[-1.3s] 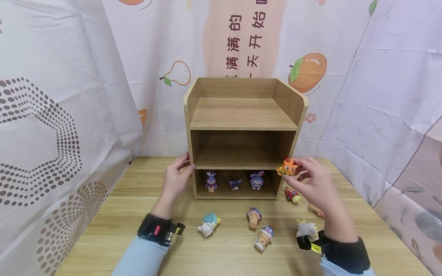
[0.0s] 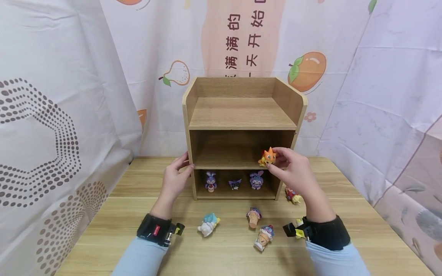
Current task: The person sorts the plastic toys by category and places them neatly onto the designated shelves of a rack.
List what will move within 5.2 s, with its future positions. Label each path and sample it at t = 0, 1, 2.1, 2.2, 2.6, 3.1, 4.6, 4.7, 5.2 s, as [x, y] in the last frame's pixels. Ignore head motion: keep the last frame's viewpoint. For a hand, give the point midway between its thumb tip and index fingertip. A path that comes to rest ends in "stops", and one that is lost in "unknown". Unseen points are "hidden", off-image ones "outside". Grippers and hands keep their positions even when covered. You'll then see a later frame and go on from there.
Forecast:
orange-hooded yellow figurine: [268, 157] [262, 150] stops
right hand: [275, 159] [268, 150] [268, 148] [268, 148] [271, 149] [269, 149] [277, 165] [278, 167] [287, 176]

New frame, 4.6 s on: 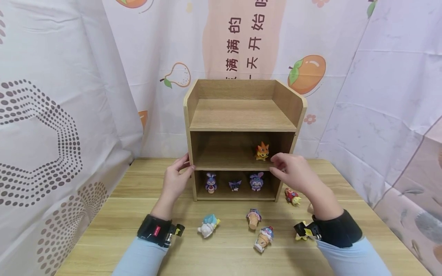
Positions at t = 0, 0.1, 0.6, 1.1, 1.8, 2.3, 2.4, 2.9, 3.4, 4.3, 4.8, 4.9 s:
grey-hooded yellow figurine with pointed ears: [303, 232] [303, 232] [303, 232] [303, 232] [303, 232] [303, 232] [303, 232] [302, 230] [299, 223] [295, 219] stops
right hand: [276, 166] [278, 168] [287, 177] [296, 193] [303, 211] [310, 221] [310, 223] [307, 228] [305, 226] stops

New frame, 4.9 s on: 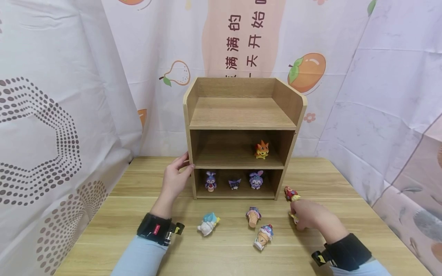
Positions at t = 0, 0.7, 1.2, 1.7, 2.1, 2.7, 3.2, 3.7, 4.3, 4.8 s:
grey-hooded yellow figurine with pointed ears: [294, 217] [293, 214] [292, 209] [291, 205] [290, 202] [285, 195] [280, 190] [273, 182] [266, 173] [258, 165]
right hand: [303, 223] [300, 219] [296, 214] [296, 212] [293, 209] [289, 199] [284, 194] [278, 184] [270, 175] [263, 167]

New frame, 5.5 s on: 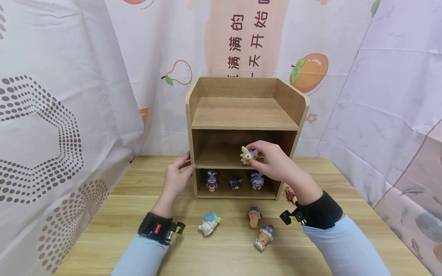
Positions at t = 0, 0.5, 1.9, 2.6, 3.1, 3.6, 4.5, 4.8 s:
grey-hooded yellow figurine with pointed ears: [248, 155] [243, 150] [234, 148] [236, 148] [237, 148] stops
right hand: [252, 156] [249, 150] [238, 148] [241, 147] [241, 148] [242, 147] [243, 145] [244, 143]

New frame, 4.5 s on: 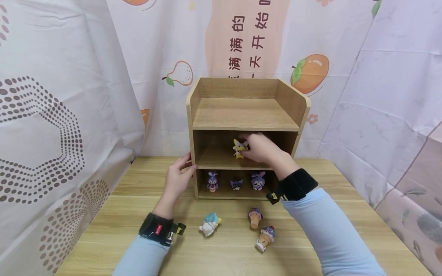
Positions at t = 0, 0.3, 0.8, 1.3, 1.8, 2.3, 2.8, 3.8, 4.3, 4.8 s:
right hand: [243, 146] [245, 144] [247, 151] [243, 163] [234, 182] [225, 200] [219, 216] [211, 229] stops

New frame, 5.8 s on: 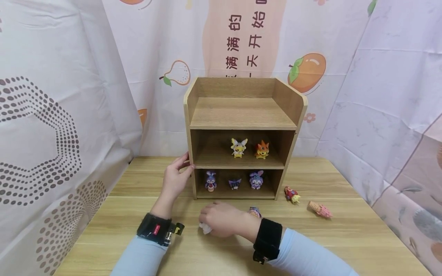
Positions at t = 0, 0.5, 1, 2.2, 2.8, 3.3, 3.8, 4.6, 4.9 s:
white and light blue figurine: [206, 228] [208, 221] [210, 218] [217, 203] [224, 186] [228, 175] [231, 167] [225, 157] [221, 155]
right hand: [210, 230] [212, 225] [215, 223] [219, 207] [226, 190] [232, 179] [234, 170] [229, 159] [225, 157]

